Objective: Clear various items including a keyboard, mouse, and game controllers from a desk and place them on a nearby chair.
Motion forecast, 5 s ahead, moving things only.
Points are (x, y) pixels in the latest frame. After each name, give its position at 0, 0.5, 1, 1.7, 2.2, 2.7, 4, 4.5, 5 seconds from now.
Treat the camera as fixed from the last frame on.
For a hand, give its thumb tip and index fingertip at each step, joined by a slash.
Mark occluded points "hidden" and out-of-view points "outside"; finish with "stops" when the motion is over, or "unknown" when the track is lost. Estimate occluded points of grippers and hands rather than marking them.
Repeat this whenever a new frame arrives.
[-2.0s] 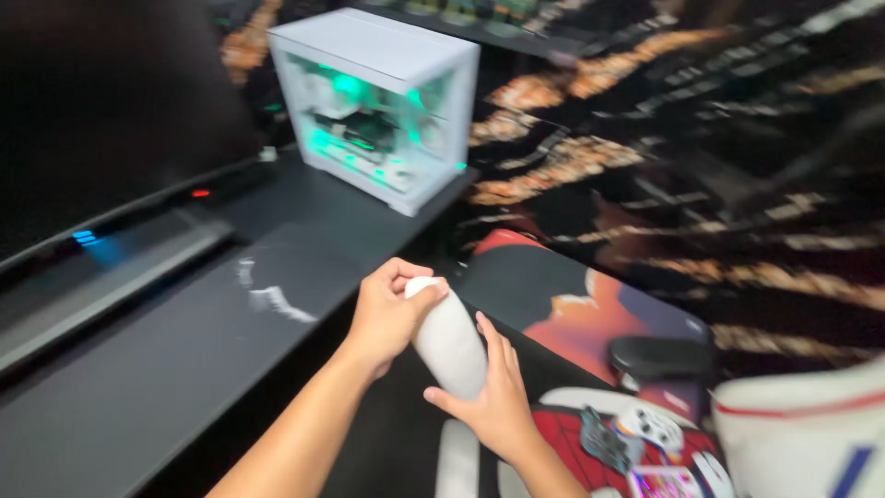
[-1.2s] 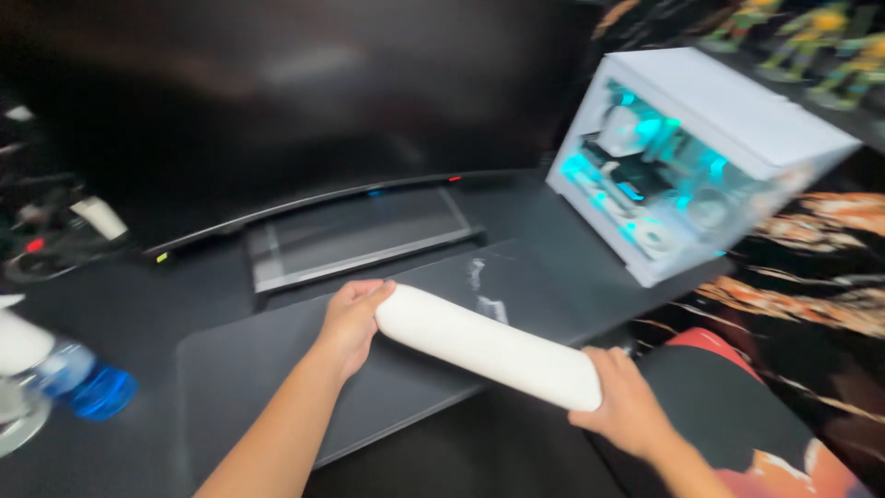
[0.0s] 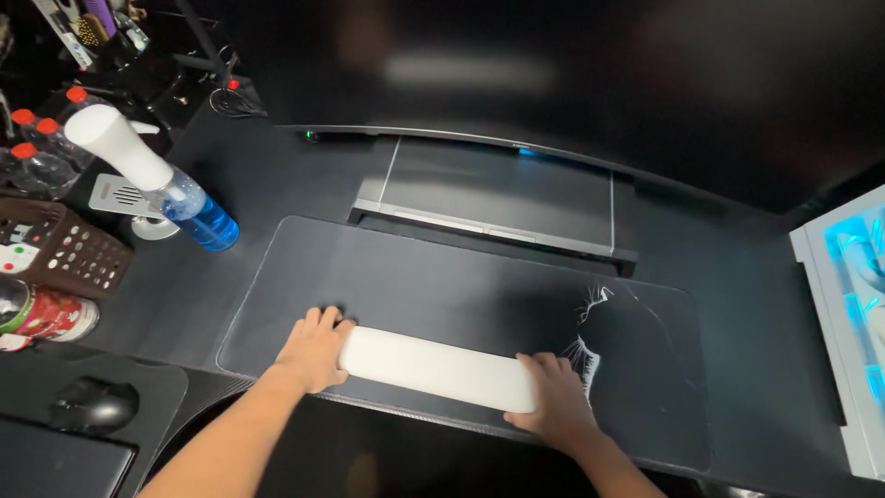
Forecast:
long white keyboard wrist rest: (433, 369) (437, 368) (434, 372) (456, 370) stops
left hand: (341, 374)/(350, 323) (347, 377)/(368, 326) (345, 381)/(367, 330) (408, 338)/(408, 310) outside outside outside outside outside
right hand: (509, 418)/(519, 356) (513, 415)/(525, 356) (514, 416)/(523, 357) (550, 417)/(576, 393) outside unknown

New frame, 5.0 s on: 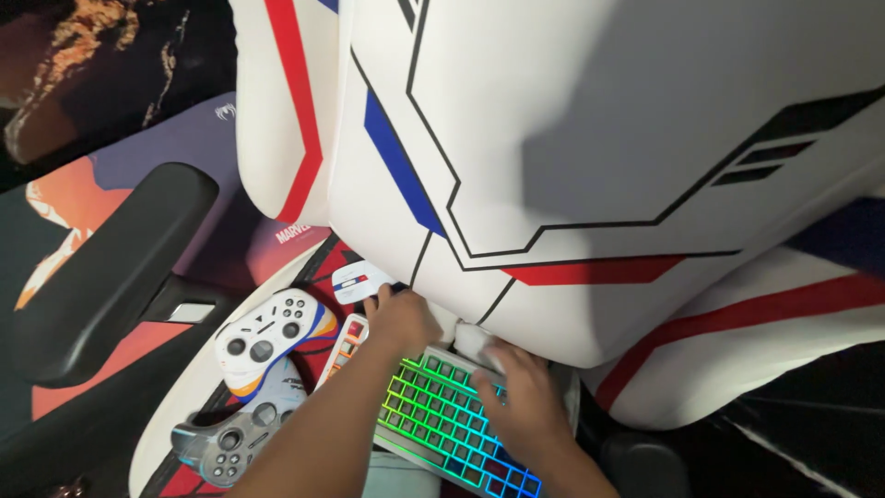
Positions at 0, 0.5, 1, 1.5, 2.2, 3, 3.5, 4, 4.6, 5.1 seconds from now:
small white oval mouse wrist rest: (437, 322) (433, 327) (418, 344) outside hidden hidden hidden hidden hidden hidden
pale blue-green cleaning cloth: (401, 477) (401, 477) (401, 477) outside outside hidden hidden hidden hidden hidden
left hand: (432, 333)/(420, 306) (423, 340)/(427, 312) (403, 349)/(405, 329) outside unknown
right hand: (477, 377)/(486, 350) (481, 371)/(482, 334) (477, 391)/(482, 357) outside outside unknown

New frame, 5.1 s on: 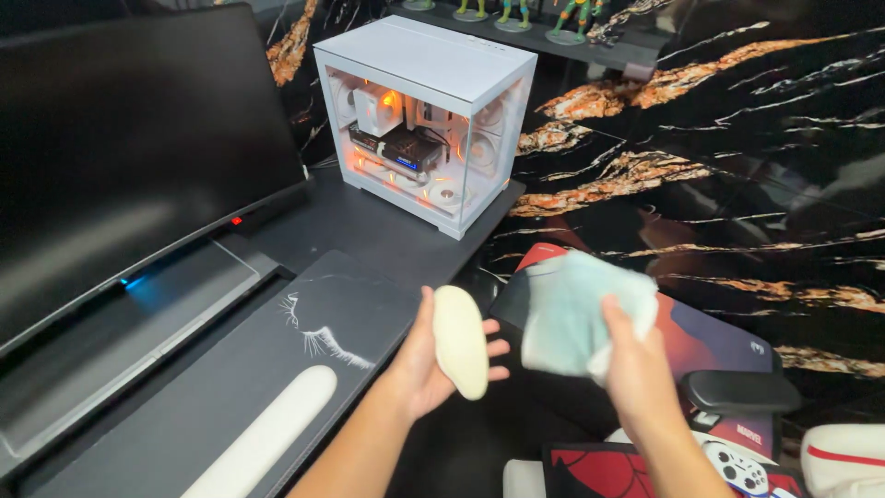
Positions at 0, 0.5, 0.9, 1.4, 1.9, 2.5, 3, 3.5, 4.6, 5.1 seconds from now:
small white oval mouse wrist rest: (460, 342) (441, 318) (467, 351) (462, 335) (445, 320) (435, 287) (458, 324) (467, 343) (521, 371) (616, 394)
pale blue-green cleaning cloth: (586, 315) (551, 354) (480, 321) (593, 323) (471, 305) (493, 379) (474, 312) (561, 319) (622, 398) (680, 376)
left hand: (423, 284)/(480, 306) (406, 261)/(451, 271) (438, 280)/(495, 294) (445, 306)/(466, 311) (434, 285)/(498, 298) (393, 245)/(444, 253) (441, 266)/(468, 285) (442, 295)/(483, 305) (506, 309)/(526, 340) (598, 368)/(622, 377)
right hand: (610, 300)/(581, 300) (563, 323)/(547, 341) (480, 349)/(471, 340) (607, 332)/(587, 331) (450, 341)/(450, 292) (499, 383)/(507, 412) (491, 320)/(476, 312) (582, 312)/(570, 316) (638, 394)/(607, 401) (658, 397)/(647, 393)

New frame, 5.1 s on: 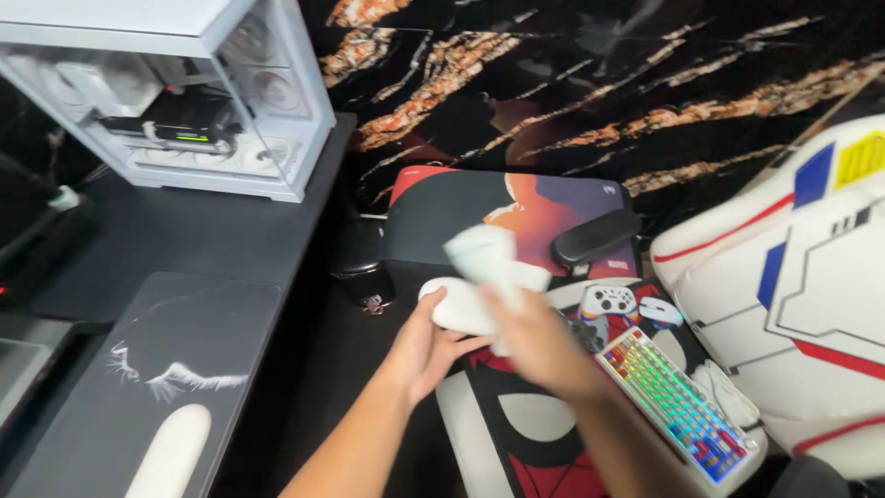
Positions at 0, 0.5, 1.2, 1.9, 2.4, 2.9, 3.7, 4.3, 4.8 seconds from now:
long white keyboard wrist rest: (169, 457) (169, 457) (169, 457) (169, 457) outside outside outside outside outside
small white oval mouse wrist rest: (462, 306) (494, 315) (480, 307) (482, 336) (361, 356) (245, 344) (223, 338) (231, 339) (231, 339)
pale blue-green cleaning cloth: (495, 270) (582, 372) (604, 311) (620, 307) hidden hidden hidden hidden hidden
left hand: (436, 290)/(464, 286) (476, 292)/(502, 296) (491, 284)/(491, 282) (466, 277)/(450, 308) (204, 445)/(181, 435) outside outside outside outside
right hand: (490, 294)/(487, 293) (578, 379)/(566, 380) (626, 318)/(621, 313) (494, 315)/(478, 309) (332, 346)/(337, 349) (201, 343)/(204, 326) (183, 371)/(185, 366) outside outside

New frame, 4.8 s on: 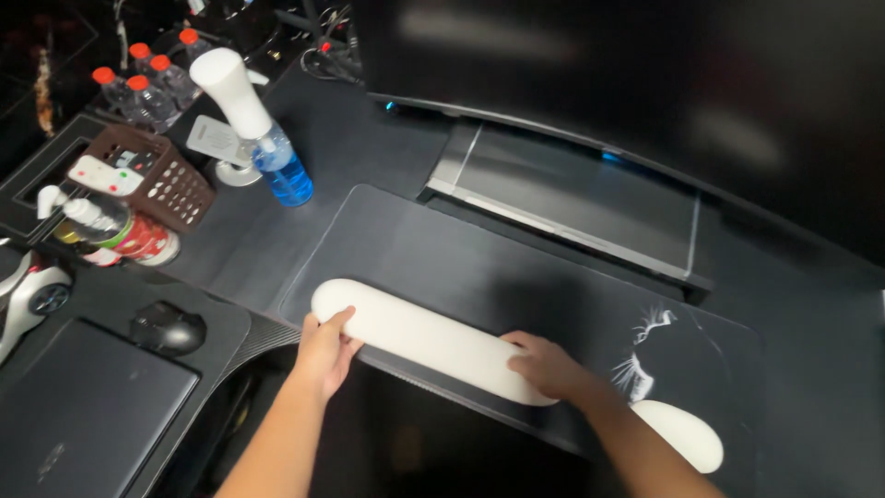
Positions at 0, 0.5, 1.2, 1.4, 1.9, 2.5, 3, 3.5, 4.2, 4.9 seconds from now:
long white keyboard wrist rest: (431, 342) (431, 334) (438, 341) (449, 345) (467, 349) (465, 349) (457, 343) (443, 339) (440, 339) outside
small white oval mouse wrist rest: (678, 436) (678, 436) (678, 436) (669, 427) (618, 418) (625, 423) (626, 420) (626, 420) (617, 418) (615, 458)
left hand: (350, 308)/(345, 295) (351, 335)/(376, 276) (353, 343)/(382, 293) (381, 353)/(408, 296) (443, 375)/(471, 328) (445, 376)/(470, 329) (387, 350)/(413, 299) (353, 338)/(376, 289) (394, 356)/(420, 306) (638, 445)/(646, 435)
right hand: (508, 366)/(498, 346) (501, 399)/(519, 342) (512, 409)/(525, 349) (616, 442)/(635, 381) (625, 440)/(626, 389) (626, 455)/(631, 391) (567, 425)/(580, 362) (525, 409)/(535, 347) (596, 440)/(607, 382) outside

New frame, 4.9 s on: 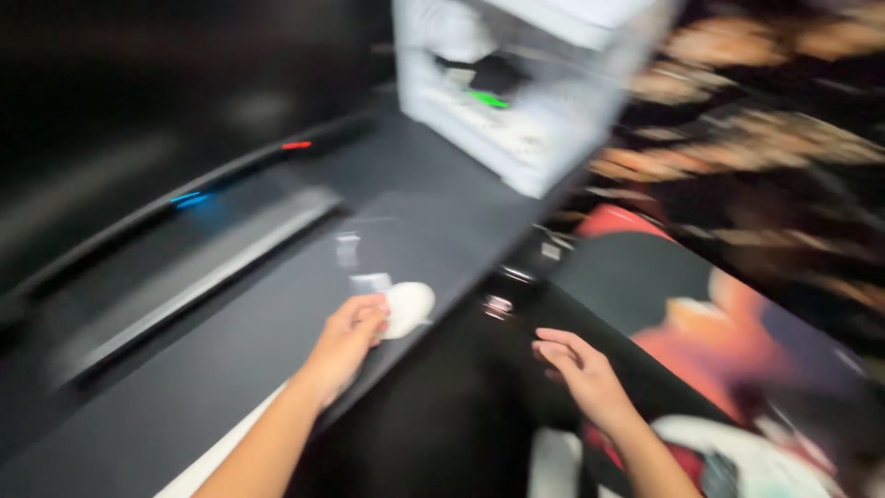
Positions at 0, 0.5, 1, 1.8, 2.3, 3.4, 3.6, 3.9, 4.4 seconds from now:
white RGB mechanical keyboard: hidden outside outside outside outside outside outside (624, 463) (403, 378)
left hand: (385, 317)/(391, 306) (689, 405)/(689, 407) outside outside outside (821, 480)/(820, 487) (757, 490)/(753, 492) (576, 426)/(579, 424) (237, 365)/(293, 371)
right hand: (552, 350)/(540, 336) outside outside outside outside outside outside (685, 447)/(650, 430) (423, 308)/(413, 314)

